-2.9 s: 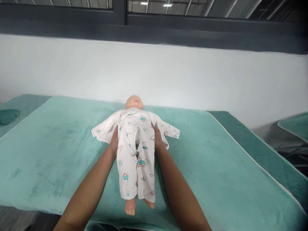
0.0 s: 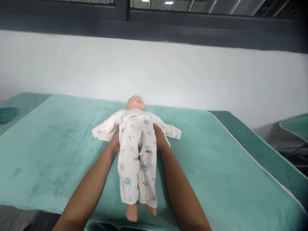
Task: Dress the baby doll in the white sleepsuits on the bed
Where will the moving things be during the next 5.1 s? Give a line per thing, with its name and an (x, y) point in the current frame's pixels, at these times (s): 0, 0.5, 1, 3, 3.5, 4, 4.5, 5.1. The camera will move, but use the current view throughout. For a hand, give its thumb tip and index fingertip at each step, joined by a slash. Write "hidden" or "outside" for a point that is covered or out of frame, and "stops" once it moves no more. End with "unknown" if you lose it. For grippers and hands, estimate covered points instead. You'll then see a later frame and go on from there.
baby doll: (137, 137) (138, 138) (136, 137) (136, 143) (136, 141) (138, 141) (137, 144) (135, 145)
white printed pajama top: (136, 117) (136, 117) (136, 117) (136, 117) (136, 117) (136, 117) (136, 117) (135, 127)
white printed pajama pants: (138, 158) (138, 158) (136, 154) (135, 163) (136, 163) (141, 163) (143, 171) (132, 218)
left hand: (127, 124)/(130, 123) (126, 123)/(130, 125) (130, 130)/(129, 124) (112, 179)/(114, 177) (122, 148)/(124, 142) (124, 153)/(129, 148) (129, 155)/(129, 148) (120, 155)/(122, 154)

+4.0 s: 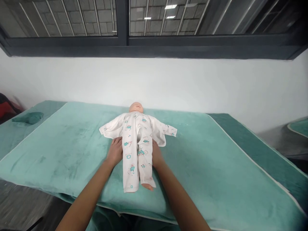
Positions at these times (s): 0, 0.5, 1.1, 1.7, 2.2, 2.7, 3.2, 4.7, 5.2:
white printed pajama top: (137, 123) (137, 123) (135, 126) (135, 129) (135, 129) (134, 131) (133, 133) (135, 132) (136, 132)
white printed pajama pants: (138, 152) (136, 151) (132, 163) stops
left hand: (126, 147)/(130, 144) (129, 149)/(130, 143) (122, 149)/(124, 149) (118, 153)/(121, 155) (107, 140)/(106, 140) (104, 141)/(103, 138) (122, 141)/(127, 140) (117, 153)/(120, 155) (104, 131)/(105, 124)
right hand: (143, 147)/(141, 140) (143, 149)/(140, 144) (146, 154)/(142, 149) (159, 157)/(156, 156) (157, 140)/(160, 142) (142, 154)/(141, 150) (140, 152)/(143, 157) (139, 116)/(141, 117) (143, 116)/(143, 114)

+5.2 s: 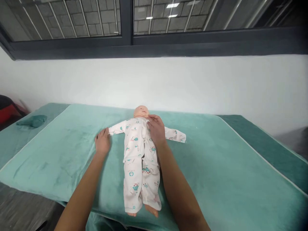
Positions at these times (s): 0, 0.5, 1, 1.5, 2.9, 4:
left hand: (108, 134)/(108, 128) (119, 130)/(122, 125) (139, 119)/(140, 120) (140, 118)/(141, 118) (137, 123)/(141, 121) (139, 126)/(137, 130)
right hand: (150, 119)/(150, 117) (143, 122)/(146, 123) (145, 120)/(144, 119) (141, 121)/(141, 120) (145, 122)/(143, 121) (142, 129)/(145, 133)

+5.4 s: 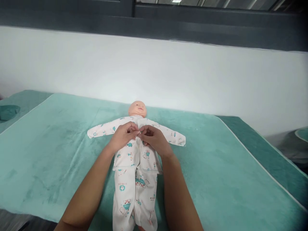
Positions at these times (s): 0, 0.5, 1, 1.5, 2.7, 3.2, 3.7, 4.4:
left hand: (140, 131)/(138, 131) (140, 131)/(139, 128) (137, 145)/(135, 147) (139, 144)/(136, 146) (138, 150)/(137, 145) (132, 124)/(136, 121) (134, 130)/(138, 122) (93, 138)/(91, 128)
right hand: (138, 135)/(140, 132) (137, 139)/(138, 132) (137, 150)/(144, 154) (140, 143)/(142, 148) (139, 152)/(143, 147) (144, 129)/(143, 121) (147, 135)/(146, 125) (172, 146)/(177, 137)

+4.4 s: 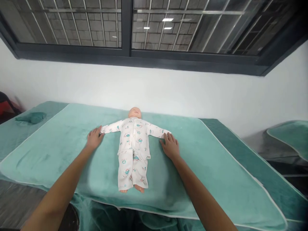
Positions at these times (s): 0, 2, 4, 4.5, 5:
crumpled white sleepsuit bundle: hidden outside hidden hidden (115, 184)
right hand: (162, 139)/(166, 133) (146, 193)/(145, 186) unknown

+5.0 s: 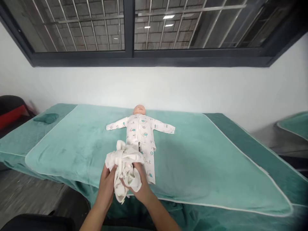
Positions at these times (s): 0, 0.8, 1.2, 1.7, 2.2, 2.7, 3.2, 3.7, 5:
crumpled white sleepsuit bundle: (125, 168) (180, 150) (181, 145) stops
left hand: (116, 163)/(116, 155) (123, 139)/(125, 139) (135, 118)/(140, 115) (136, 119)/(141, 116) (140, 121)/(142, 121) (140, 123)/(140, 120) (141, 131)/(140, 130) (143, 130)/(139, 130) (131, 119)/(134, 116)
right hand: (121, 178)/(128, 157) (196, 145)/(199, 140) (138, 117)/(141, 119) (142, 114)/(144, 118) (144, 122)/(142, 119) (144, 120)/(142, 121) (142, 126)/(142, 128) (143, 125)/(143, 127) (147, 119)/(145, 116)

